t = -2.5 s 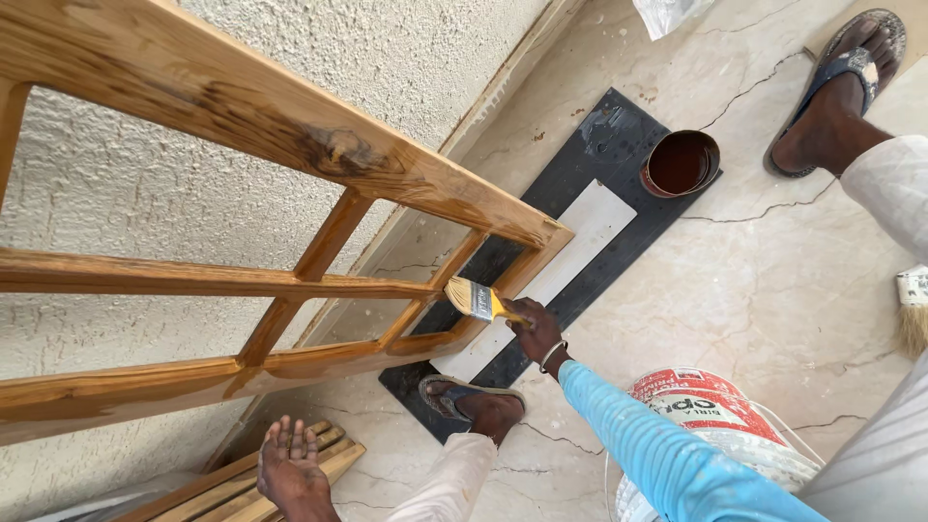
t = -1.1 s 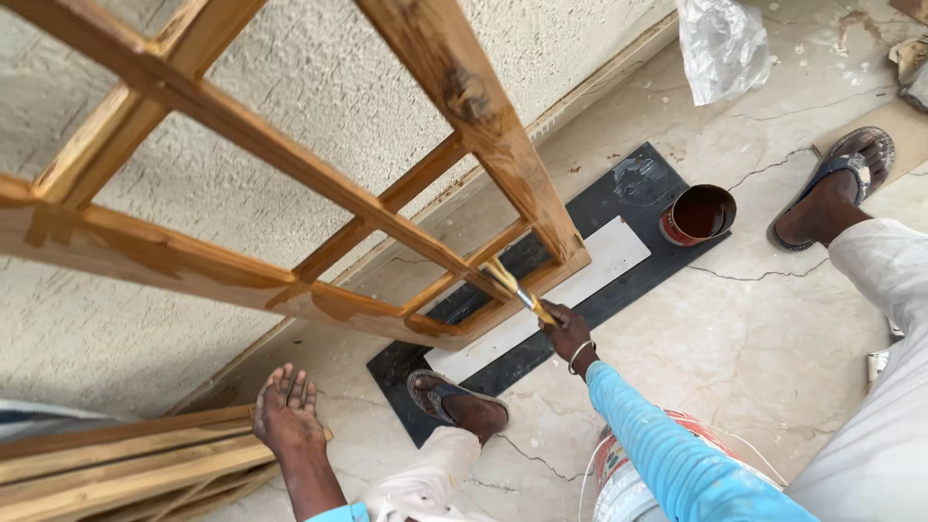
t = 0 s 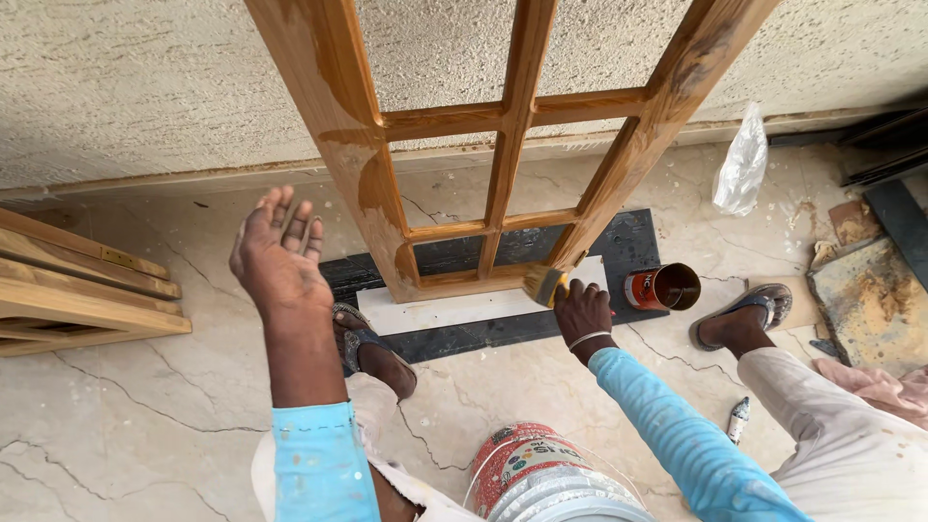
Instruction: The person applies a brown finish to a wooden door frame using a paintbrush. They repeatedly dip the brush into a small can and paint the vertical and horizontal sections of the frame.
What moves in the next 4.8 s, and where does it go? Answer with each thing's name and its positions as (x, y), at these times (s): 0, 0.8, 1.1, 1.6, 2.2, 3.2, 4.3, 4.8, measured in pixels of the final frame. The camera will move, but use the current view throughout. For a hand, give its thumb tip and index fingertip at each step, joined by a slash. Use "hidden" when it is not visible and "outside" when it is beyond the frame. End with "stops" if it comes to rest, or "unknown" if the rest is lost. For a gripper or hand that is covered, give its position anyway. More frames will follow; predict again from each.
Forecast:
yellow-handled paintbrush: (555, 286) (560, 285) (567, 291) (602, 312) (547, 276) (522, 278) (460, 287) (477, 311)
left hand: (259, 191)/(270, 183) (289, 163)/(304, 150) (290, 168)/(305, 153) (270, 185)/(285, 170) (249, 223)/(262, 207) (256, 214)/(273, 195) (235, 209)/(256, 187) (232, 205)/(251, 182)
right hand: (567, 305)/(562, 284) (571, 322)/(569, 324) (572, 320)/(574, 315) (581, 350)/(597, 330) (557, 307)/(538, 306) (522, 306)/(504, 304) (470, 325)/(458, 331) (495, 328)/(484, 328)

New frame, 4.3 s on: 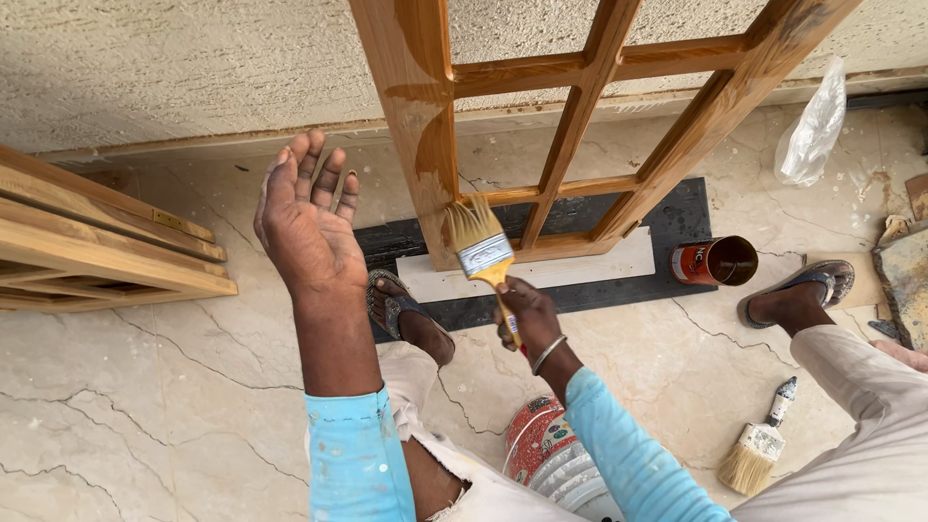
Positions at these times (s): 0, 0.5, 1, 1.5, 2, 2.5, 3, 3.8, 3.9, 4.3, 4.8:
yellow-handled paintbrush: (487, 261) (504, 285) (511, 249) (569, 242) (674, 233) (630, 285) (584, 213) (551, 260) (550, 260) (541, 274) (559, 284)
left hand: (281, 164)/(300, 145) (279, 160)/(296, 139) (288, 160)/(303, 140) (301, 153)/(316, 139) (285, 158)/(283, 138) (279, 164)/(287, 145) (261, 169)/(270, 143) (273, 164)/(287, 132) (275, 161)/(289, 129) (285, 155)/(296, 127) (284, 157)/(295, 133)
right hand: (497, 299)/(483, 305) (521, 303)/(509, 303) (534, 266)/(524, 279) (592, 259)/(578, 261) (700, 254)/(684, 258) (639, 321)/(640, 296) (581, 258)/(599, 230) (547, 289)/(561, 270) (545, 290)/(559, 272) (546, 312)/(552, 292) (559, 319)/(567, 302)

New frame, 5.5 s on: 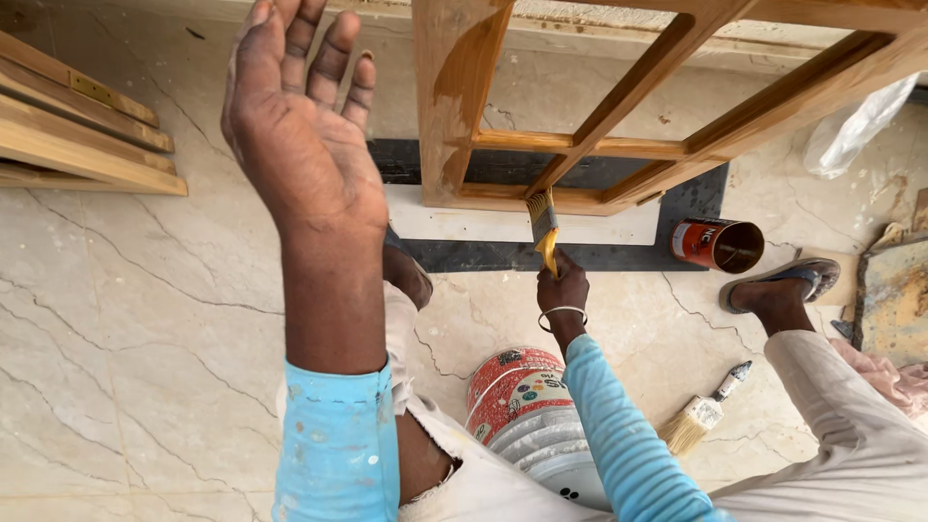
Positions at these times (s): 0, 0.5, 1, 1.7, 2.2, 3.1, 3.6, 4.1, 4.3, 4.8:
yellow-handled paintbrush: (545, 231) (589, 202) (723, 119) hidden hidden hidden outside outside outside outside
left hand: (261, 35)/outside (230, 32)/outside (225, 40)/(249, 15) (224, 45)/(248, 26) (213, 53)/(237, 34) (231, 48)/(253, 31) (238, 49)/(258, 35) (247, 54)/(265, 39) (249, 45)/(267, 32) (263, 42)/(281, 30)
right hand: (543, 272)/(546, 260) (592, 255)/(605, 223) (743, 200)/(744, 150) unknown

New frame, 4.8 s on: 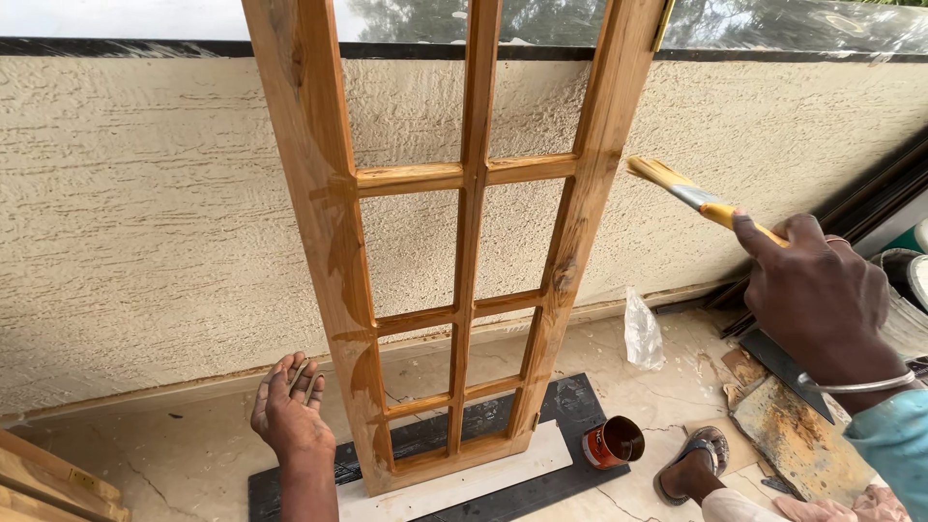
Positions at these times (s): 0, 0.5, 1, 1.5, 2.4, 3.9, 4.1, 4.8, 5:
yellow-handled paintbrush: (702, 202) (585, 286) (446, 333) (587, 308) (440, 405) (687, 456) (690, 390) (631, 403) (631, 403)
left hand: (279, 368)/(286, 360) (283, 357)/(290, 346) (277, 353)/(286, 344) (277, 353)/(284, 344) (283, 344)/(292, 334) (294, 352)/(295, 343) (296, 359)/(298, 355) (269, 371)/(268, 354) (256, 367)/(254, 351)
right hand: (760, 255)/(727, 220) (646, 342)/(626, 312) (502, 375)/(468, 342) (636, 348)/(611, 322) (481, 440)/(456, 413) (732, 474)/(739, 464) (741, 417)/(748, 411) (646, 403)/(653, 402) (655, 406)/(663, 407)

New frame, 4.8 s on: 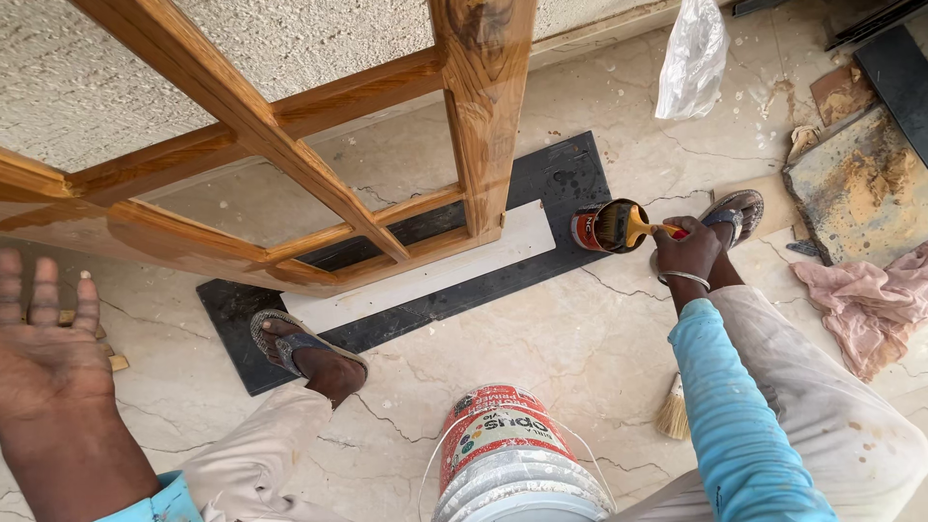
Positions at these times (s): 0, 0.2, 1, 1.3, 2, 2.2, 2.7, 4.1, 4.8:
yellow-handled paintbrush: (635, 226) (635, 227) (658, 245) (651, 245) (666, 285) (575, 312) (399, 288) (382, 321) (448, 287)
left hand: outside outside outside/(12, 257) (11, 277)/(30, 253) outside/(9, 245) outside/(4, 254) outside outside outside
right hand: (655, 227)/(666, 225) (667, 232)/(678, 233) (709, 260)/(712, 261) (695, 257)/(699, 257) (665, 358)/(660, 324) (548, 366)/(546, 334) (391, 320)/(400, 291) (403, 341)/(401, 312) (447, 315)/(455, 293)

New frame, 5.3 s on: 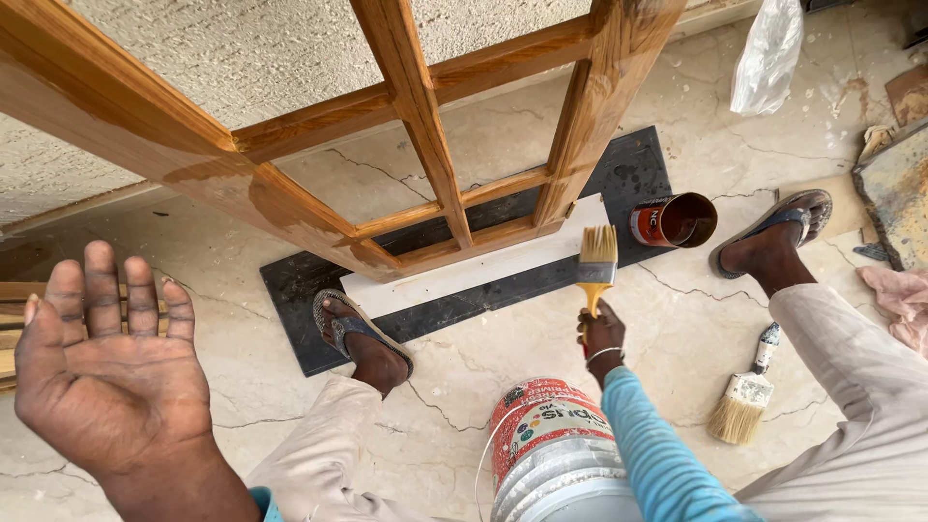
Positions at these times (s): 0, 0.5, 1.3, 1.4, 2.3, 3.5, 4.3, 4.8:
yellow-handled paintbrush: (596, 274) (539, 292) (411, 284) (405, 311) (443, 293) (575, 235) (555, 249) (580, 211)
left hand: (33, 310)/(66, 273) (19, 321)/(51, 277) outside/(20, 303) outside/(14, 305) outside/(39, 284) (41, 331)/(82, 284) (31, 324)/(77, 276) (45, 324)/(90, 274)
right hand: (580, 301)/(588, 288) (523, 302)/(523, 302) (416, 315)/(418, 311) (422, 326)/(426, 315) (469, 322)/(467, 298) (582, 280)/(583, 264) (575, 283)/(572, 274) (581, 263)/(586, 250)

